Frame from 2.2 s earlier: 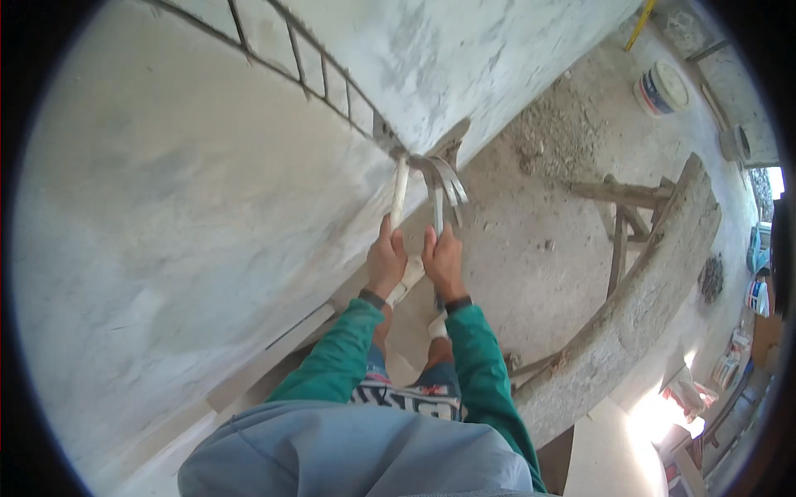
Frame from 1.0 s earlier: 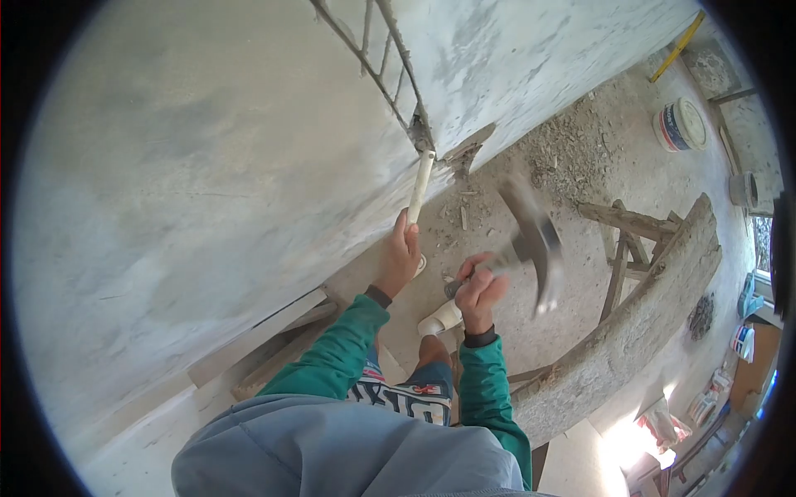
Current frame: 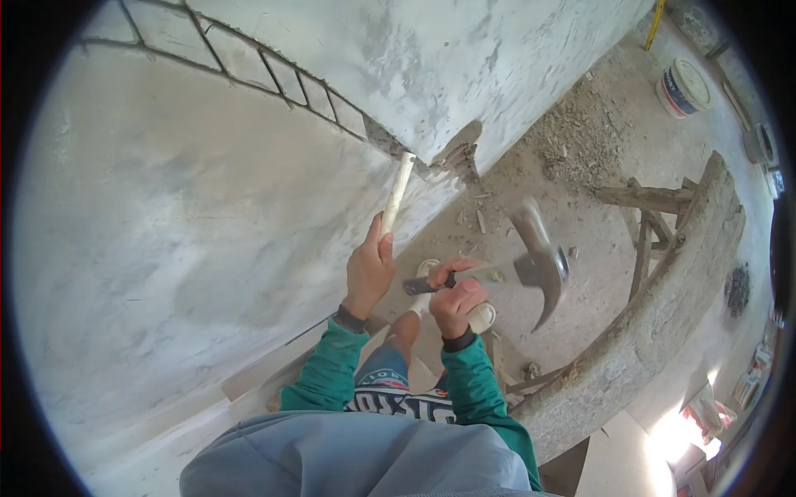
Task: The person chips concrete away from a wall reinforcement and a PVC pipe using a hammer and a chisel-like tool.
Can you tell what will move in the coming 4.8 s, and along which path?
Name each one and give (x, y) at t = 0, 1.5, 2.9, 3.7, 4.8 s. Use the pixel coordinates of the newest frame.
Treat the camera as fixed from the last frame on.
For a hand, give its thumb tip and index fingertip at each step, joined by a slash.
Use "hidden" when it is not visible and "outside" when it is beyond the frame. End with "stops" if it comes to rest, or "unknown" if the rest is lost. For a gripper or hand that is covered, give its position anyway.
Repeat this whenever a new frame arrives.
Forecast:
steel claw hammer: (507, 271) (438, 208) (470, 243) (461, 238) (471, 251)
left hand: (388, 235)/(378, 213) (372, 238)/(361, 214) (365, 238)/(363, 224) (378, 223)/(377, 221) (395, 227)/(392, 230)
right hand: (466, 272)/(442, 266) (429, 230)/(426, 243) (445, 255)/(425, 264) (443, 249)/(431, 257) (454, 259)/(448, 259)

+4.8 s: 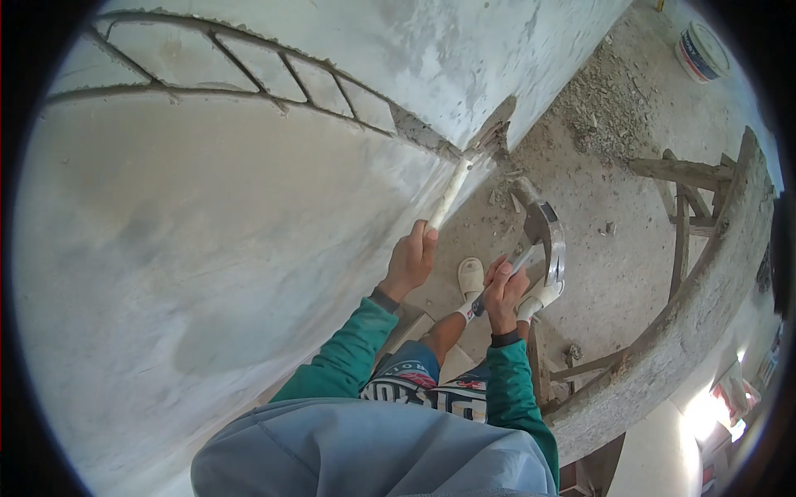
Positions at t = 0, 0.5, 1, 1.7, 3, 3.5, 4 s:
steel claw hammer: (522, 252) (507, 260) (517, 268) (531, 252) (518, 243) (556, 263) (532, 258)
chisel tool with white pipe handle: (448, 199) (440, 189) (441, 190) (459, 210) (433, 223) (426, 210) (405, 241)
left hand: (434, 229)/(430, 232) (432, 220)/(431, 228) (434, 218)/(436, 229) (444, 239)/(440, 240) (429, 283)/(412, 246) (425, 270)/(416, 246) (393, 311)/(398, 292)
right hand: (506, 264)/(496, 260) (482, 268)/(480, 265) (472, 257)/(470, 253) (514, 261)/(508, 268) (513, 270)/(494, 260) (530, 284)/(507, 277) (524, 301)/(511, 298)

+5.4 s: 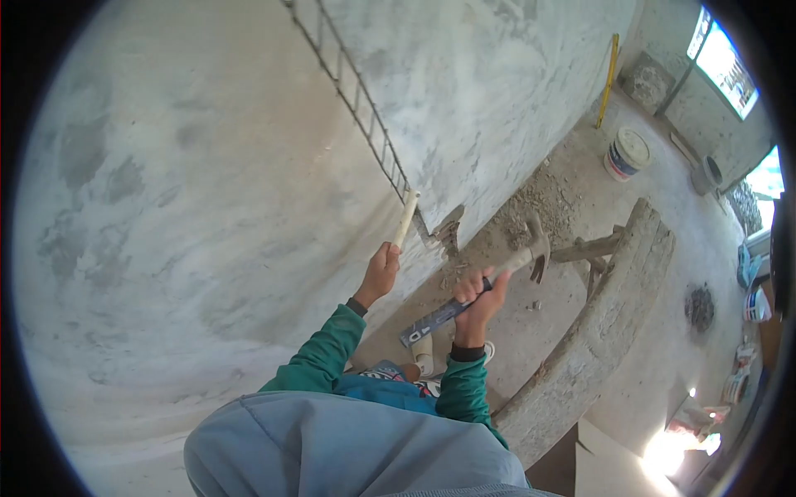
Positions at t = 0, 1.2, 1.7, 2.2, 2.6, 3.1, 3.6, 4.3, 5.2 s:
steel claw hammer: (505, 267) (472, 274) (490, 270) (462, 265) (431, 250) (425, 257) (450, 271) (463, 257) (432, 234)
chisel tool with white pipe handle: (405, 222) (404, 227) (404, 227) (403, 228) (402, 229) (396, 228) (411, 253) (406, 231) (406, 227)
left hand: (395, 247)/(398, 254) (399, 253)/(396, 251) (400, 255)/(398, 255) (397, 251)/(397, 254) (397, 251)/(397, 254) (388, 249)/(390, 256) (404, 274)/(414, 283) (400, 255)/(395, 255) (402, 249)/(402, 255)
right hand: (503, 269)/(479, 271) (445, 283)/(441, 288) (454, 278)/(450, 282) (431, 267)/(430, 267) (427, 262)/(428, 271) (428, 258)/(409, 272) (441, 278)/(430, 293) (454, 274)/(452, 280) (437, 251)/(441, 251)

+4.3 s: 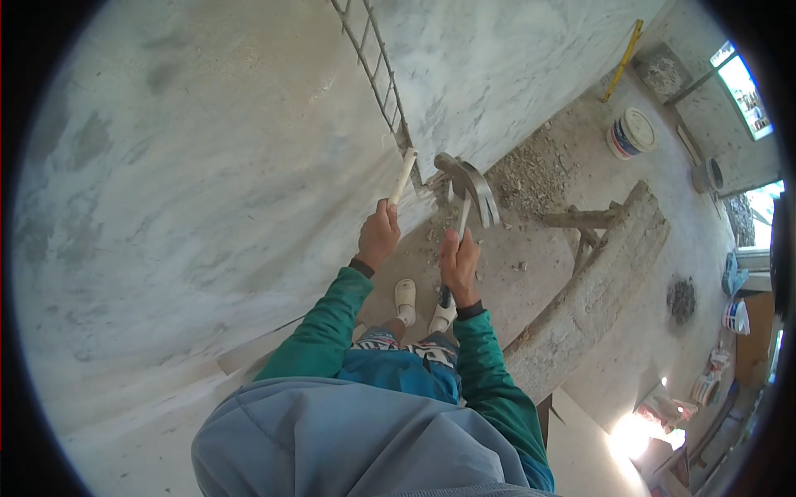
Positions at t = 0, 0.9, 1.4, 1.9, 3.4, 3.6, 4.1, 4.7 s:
steel claw hammer: (463, 215) (430, 186) (446, 193) (444, 189) (484, 215) (435, 194) (480, 196) (448, 196)
right hand: (452, 232)/(449, 237) (435, 205)/(438, 205) (437, 200)/(441, 204) (434, 202)/(439, 206) (459, 224)/(448, 222) (436, 215)/(437, 216) (464, 207)/(463, 204) (441, 205)/(437, 220)

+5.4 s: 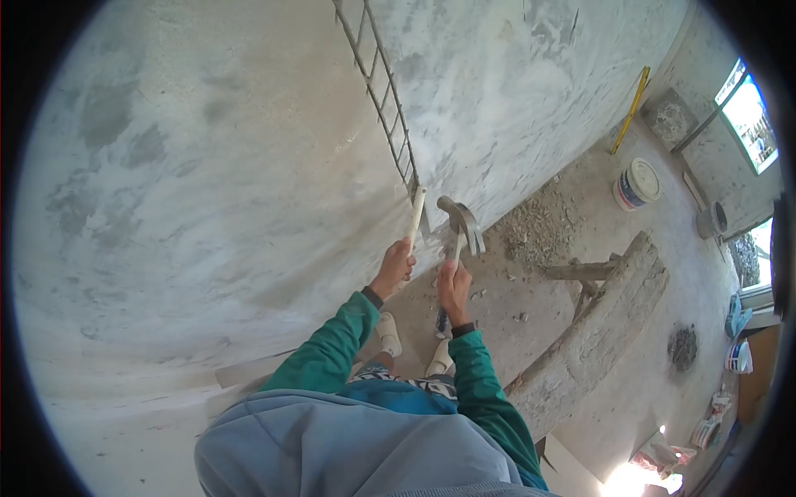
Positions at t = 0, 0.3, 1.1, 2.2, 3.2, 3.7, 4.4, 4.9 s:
steel claw hammer: (458, 250) (469, 253) (479, 282) (472, 263) (469, 259) (439, 244) (424, 258) (470, 265)
chisel tool with white pipe handle: (414, 220) (417, 239) (409, 219) (418, 232) (409, 223) (405, 227) (395, 231) (416, 243)
left hand: (405, 239)/(412, 252) (407, 258)/(402, 258) (400, 243)/(399, 252) (407, 254)/(404, 253) (397, 247)/(395, 254) (396, 245)/(394, 255) (386, 245)/(390, 259) (403, 264)/(401, 254)
right hand: (452, 259)/(444, 272) (466, 266)/(456, 269) (449, 268)/(436, 266) (469, 274)/(451, 279) (453, 273)/(446, 274) (453, 263)/(440, 272) (433, 262)/(412, 283) (475, 270)/(450, 283)

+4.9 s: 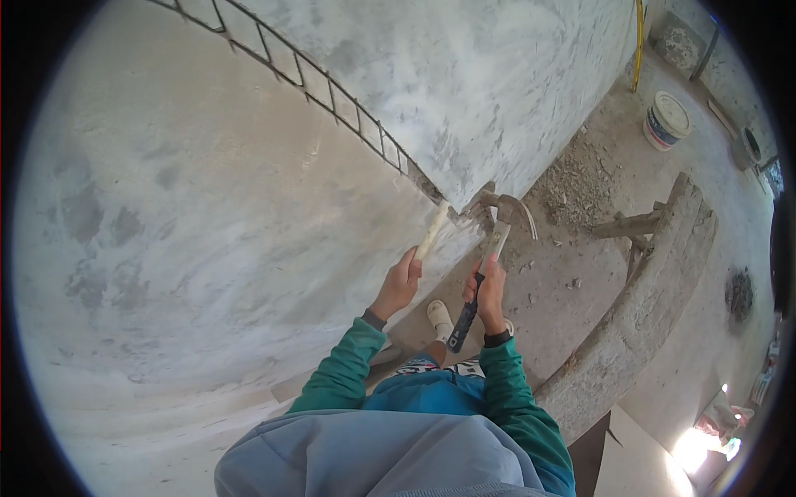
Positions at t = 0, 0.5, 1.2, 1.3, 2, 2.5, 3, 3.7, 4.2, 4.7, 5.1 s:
steel claw hammer: (493, 248) (512, 260) (455, 231) (474, 241) (490, 271) (482, 270) (497, 258) (498, 256) (495, 251) (485, 242) (457, 236)
chisel tool with white pipe handle: (430, 235) (428, 219) (420, 216) (419, 217) (419, 220) (419, 210) (419, 207) (426, 215) (426, 214) stops
left hand: (419, 261)/(418, 249) (416, 243)/(417, 243) (409, 241)/(412, 250) (408, 241)/(412, 250) (407, 246)/(412, 248) (410, 236)/(411, 238) (413, 234)/(414, 239) (421, 233)/(417, 232) (427, 243)/(427, 250) (426, 233)/(435, 247) (427, 235)/(434, 248)
right hand: (498, 253)/(475, 271) (501, 267)/(471, 271) (459, 248)/(445, 266) (471, 256)/(451, 270) (476, 282)/(469, 300) (458, 274)/(456, 255) (467, 253)/(457, 255) (486, 263)/(482, 274) (488, 262)/(484, 268) (471, 257)/(469, 257) (454, 248)/(461, 254)

